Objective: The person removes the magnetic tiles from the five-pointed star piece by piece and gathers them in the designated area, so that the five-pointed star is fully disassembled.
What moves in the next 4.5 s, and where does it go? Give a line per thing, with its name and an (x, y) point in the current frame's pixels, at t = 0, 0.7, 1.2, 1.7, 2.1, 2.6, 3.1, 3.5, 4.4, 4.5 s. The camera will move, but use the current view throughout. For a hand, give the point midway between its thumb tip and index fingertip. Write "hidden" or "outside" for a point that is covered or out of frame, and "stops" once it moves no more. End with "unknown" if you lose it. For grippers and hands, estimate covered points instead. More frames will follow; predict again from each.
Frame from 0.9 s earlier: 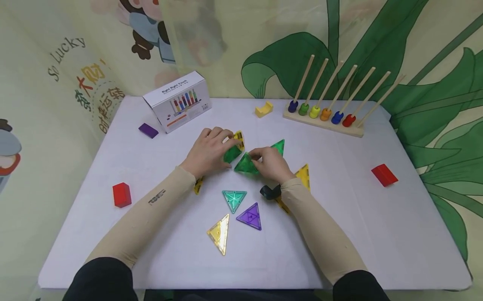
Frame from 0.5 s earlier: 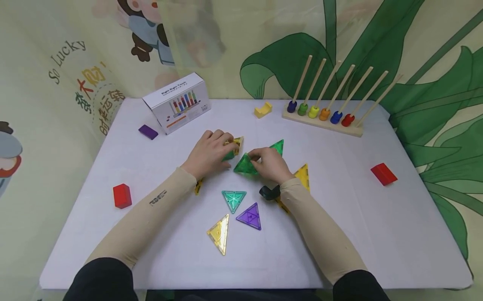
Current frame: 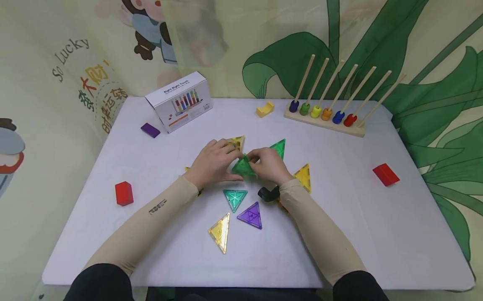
tall green triangle tile: (243, 168) (220, 172) (185, 216) (180, 217) stops
lime green triangle tile: hidden (242, 173) (256, 168) (254, 172) (255, 173) (251, 177) stops
green triangle tile: (229, 152) (226, 150) (226, 150) (226, 150) (227, 153) (229, 159) (240, 152) (247, 142) stops
teal triangle tile: hidden (221, 157) (221, 157) (221, 157) (221, 157) (226, 165) (228, 165) stops
yellow triangle tile: (233, 143) (233, 143) (233, 143) (233, 143) (232, 143) (224, 146) stops
yellow triangle tile: (241, 142) (241, 142) (241, 142) (241, 142) (239, 144) (228, 142) stops
left hand: (240, 169) (217, 174) (183, 213) (201, 160) (230, 146) (222, 153) (220, 161) (221, 162) (221, 157) (221, 157)
right hand: (247, 162) (246, 169) (260, 163) (257, 168) (255, 166) (238, 162) (245, 158) (253, 144) (226, 149) (225, 150)

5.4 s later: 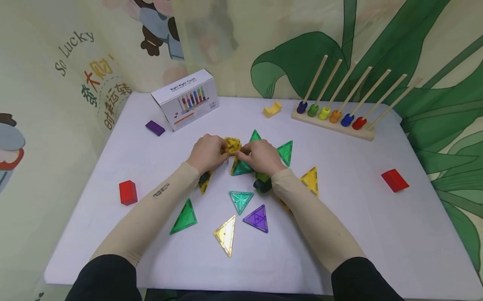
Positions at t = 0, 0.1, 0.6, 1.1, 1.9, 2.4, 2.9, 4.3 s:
teal triangle tile: (241, 168) (242, 171) (241, 173) (238, 175) stops
yellow triangle tile: (235, 163) (235, 165) (231, 167) (234, 159) (181, 153) (186, 151) (186, 151) hidden
yellow triangle tile: (231, 146) (229, 143) (226, 144) (226, 144) (226, 144) (226, 144) (228, 150) (216, 148)
yellow triangle tile: (236, 143) (234, 139) (233, 138) (233, 138) (233, 138) (233, 138) (231, 140) (228, 129)
left hand: (226, 152) (226, 151) (224, 159) (228, 163) (177, 154) (192, 141) (223, 148) (213, 154)
right hand: (236, 154) (235, 156) (232, 158) (237, 165) (236, 168) (238, 167) (235, 160) (221, 155)

